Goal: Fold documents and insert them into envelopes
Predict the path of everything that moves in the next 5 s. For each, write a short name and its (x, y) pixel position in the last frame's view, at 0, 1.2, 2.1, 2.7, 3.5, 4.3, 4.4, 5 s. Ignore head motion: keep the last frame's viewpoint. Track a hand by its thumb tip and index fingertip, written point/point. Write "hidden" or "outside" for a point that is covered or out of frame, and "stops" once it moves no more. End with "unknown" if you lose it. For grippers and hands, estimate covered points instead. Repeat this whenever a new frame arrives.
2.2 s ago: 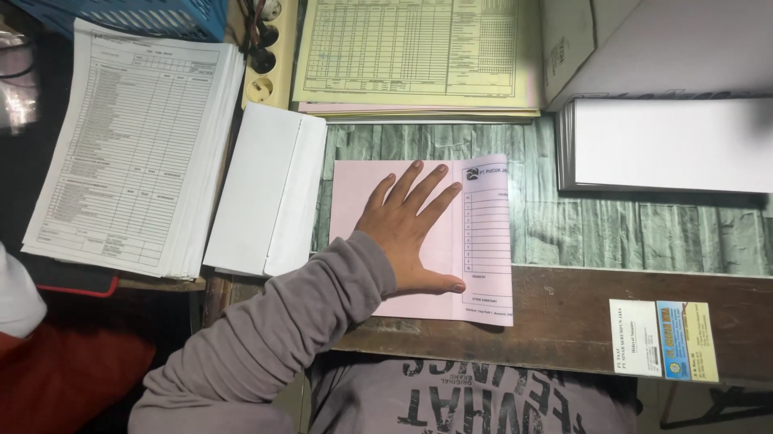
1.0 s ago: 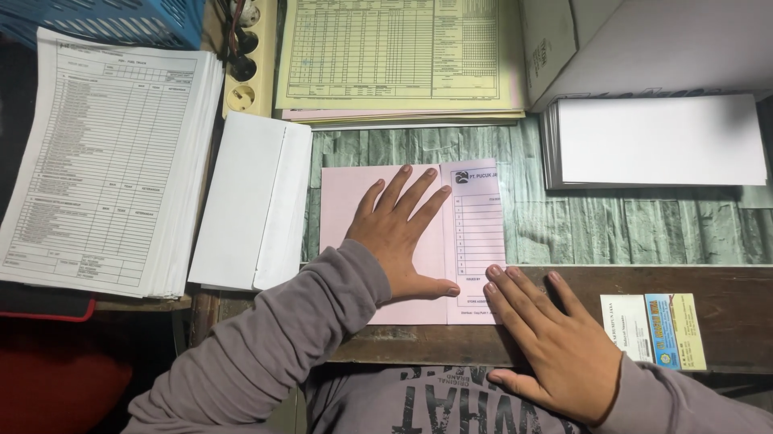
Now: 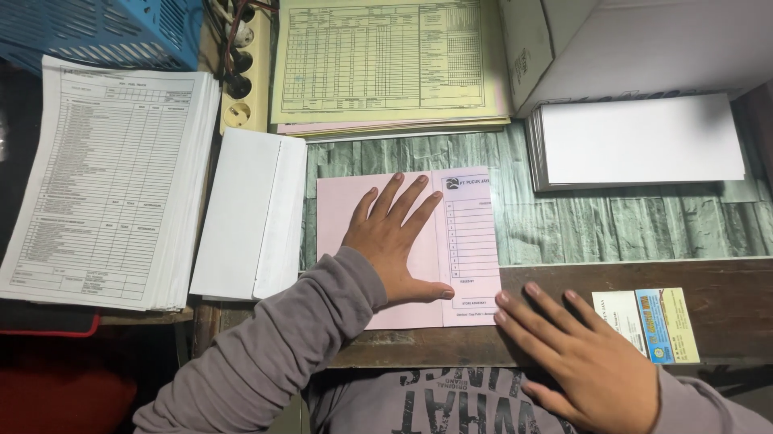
pink printed form: (408, 250) (424, 237) (442, 232) (430, 231) (420, 235) stops
left hand: (455, 300)/(439, 195) (453, 269)/(414, 158) (430, 257)/(428, 214) (450, 286)/(458, 233) (414, 238)/(427, 206) (436, 260)/(433, 193) (437, 261)/(434, 197) (442, 268)/(437, 197)
right hand: (522, 388)/(498, 319) (490, 221)/(490, 176) (494, 243)/(480, 227) (492, 235)/(482, 206) (460, 250)/(457, 231) (457, 267)/(446, 211) (462, 270)/(453, 203) (471, 277)/(463, 198)

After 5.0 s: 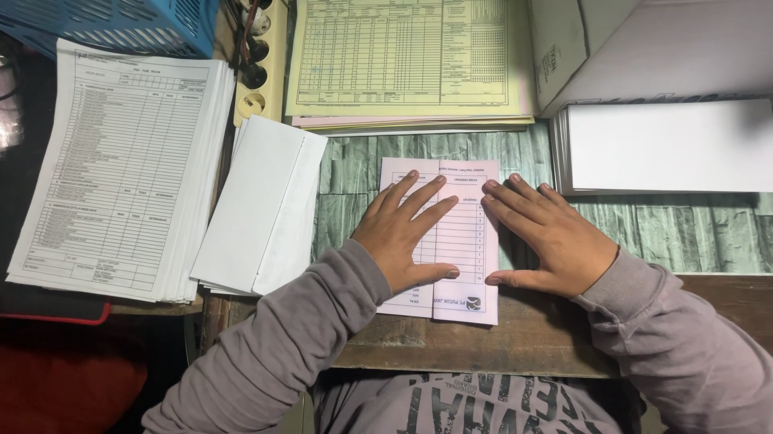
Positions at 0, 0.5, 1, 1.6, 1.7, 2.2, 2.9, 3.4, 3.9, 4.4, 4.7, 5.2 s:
pink printed form: (440, 239) (440, 240) (439, 240) (441, 240) (442, 240) (473, 186) (444, 228) (440, 238) (461, 239) (460, 242) stops
left hand: (456, 274)/(454, 200) (459, 277)/(455, 200) (458, 276)/(456, 199) (453, 322)/(457, 200) (451, 326)/(456, 196) (462, 262)/(421, 156) (408, 206)/(389, 168) (406, 215)/(379, 176) (433, 227)/(448, 219) (459, 261)/(463, 222) (465, 276)/(470, 220) (466, 276)/(470, 218)
right hand: (486, 284)/(481, 202) (488, 292)/(483, 206) (513, 361)/(484, 271) (472, 236)/(483, 166) (476, 239)/(493, 159) (509, 214)/(522, 178) (503, 244)/(488, 231) (474, 263)/(474, 206) (479, 256)/(478, 205) (486, 267)/(484, 196) (489, 278)/(490, 197) (484, 281)/(487, 197)

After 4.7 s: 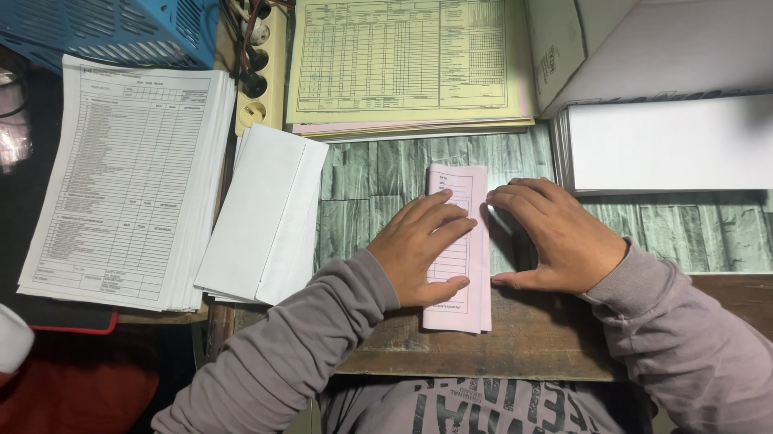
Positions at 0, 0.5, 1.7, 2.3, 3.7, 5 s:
pink printed form: (458, 247) (456, 247) (455, 248) (453, 249) (474, 226) (458, 257)
white envelope with patterned flap: (675, 145) (675, 145) (675, 145) (675, 145) (680, 151) (480, 175)
left hand: (467, 281)/(470, 225) (467, 281)/(470, 223) (469, 289)/(464, 229) (451, 388)/(451, 277) (482, 298)/(479, 255) (364, 174)/(433, 158)
right hand: (491, 282)/(490, 201) (486, 285)/(487, 201) (474, 243)/(444, 191) (460, 244)/(429, 196) (682, 195)/(669, 176) (519, 189)/(514, 159)

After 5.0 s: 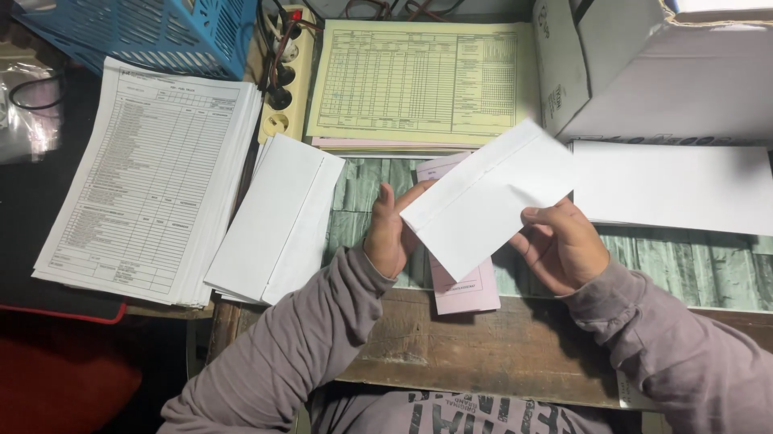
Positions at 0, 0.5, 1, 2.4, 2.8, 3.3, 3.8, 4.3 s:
white envelope with patterned flap: (489, 198) (510, 197) (512, 228) (505, 187) (474, 199) (478, 210) (496, 219) (486, 209)
left hand: (380, 189)/(445, 179) (421, 212)/(429, 195) (440, 209)/(437, 184) (425, 207)/(449, 173) (436, 217)/(431, 172) (470, 247)/(415, 159) (474, 276)/(431, 164) (434, 231)/(409, 148)
right hand: (524, 214)/(520, 186) (617, 183)/(588, 167) (553, 244)/(548, 188) (534, 225)/(530, 189) (485, 239)/(485, 207) (473, 252)/(467, 245) (470, 251)/(470, 246) (485, 245)/(483, 234)

